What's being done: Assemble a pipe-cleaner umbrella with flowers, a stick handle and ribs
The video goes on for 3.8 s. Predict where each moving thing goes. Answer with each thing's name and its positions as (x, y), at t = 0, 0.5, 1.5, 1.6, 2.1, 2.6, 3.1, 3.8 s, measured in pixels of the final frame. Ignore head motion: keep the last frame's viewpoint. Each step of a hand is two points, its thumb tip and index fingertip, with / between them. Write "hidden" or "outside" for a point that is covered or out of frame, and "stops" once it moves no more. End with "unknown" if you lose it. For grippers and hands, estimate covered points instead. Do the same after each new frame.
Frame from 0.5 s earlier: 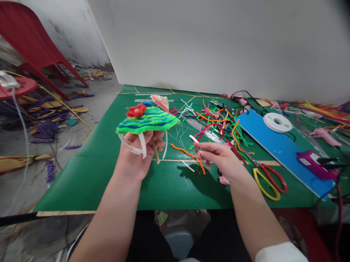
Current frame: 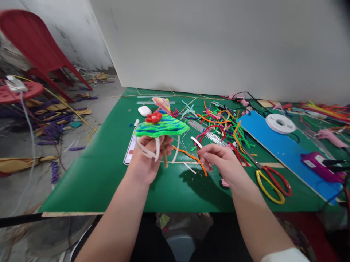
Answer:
green and blue pipe-cleaner umbrella: (162, 128) (180, 132) (197, 144) (197, 144) (197, 145) (198, 144) (200, 147) (201, 148)
short white ribbon strip: (197, 143) (204, 148) (218, 152) (218, 151) (219, 150) (221, 152) (221, 152) hidden
left hand: (164, 136)/(163, 136) (182, 142)/(182, 139) (202, 155)/(198, 153) (202, 155)/(197, 153) (202, 154)/(197, 154) (202, 155)/(196, 153) (205, 157)/(201, 157) (206, 159)/(202, 158)
right hand: (203, 154)/(200, 155) (215, 148)/(213, 149) (225, 153)/(226, 156) (224, 153)/(225, 156) (227, 153)/(226, 150) (228, 155)/(226, 145) (227, 153)/(227, 147) (228, 154)/(228, 148)

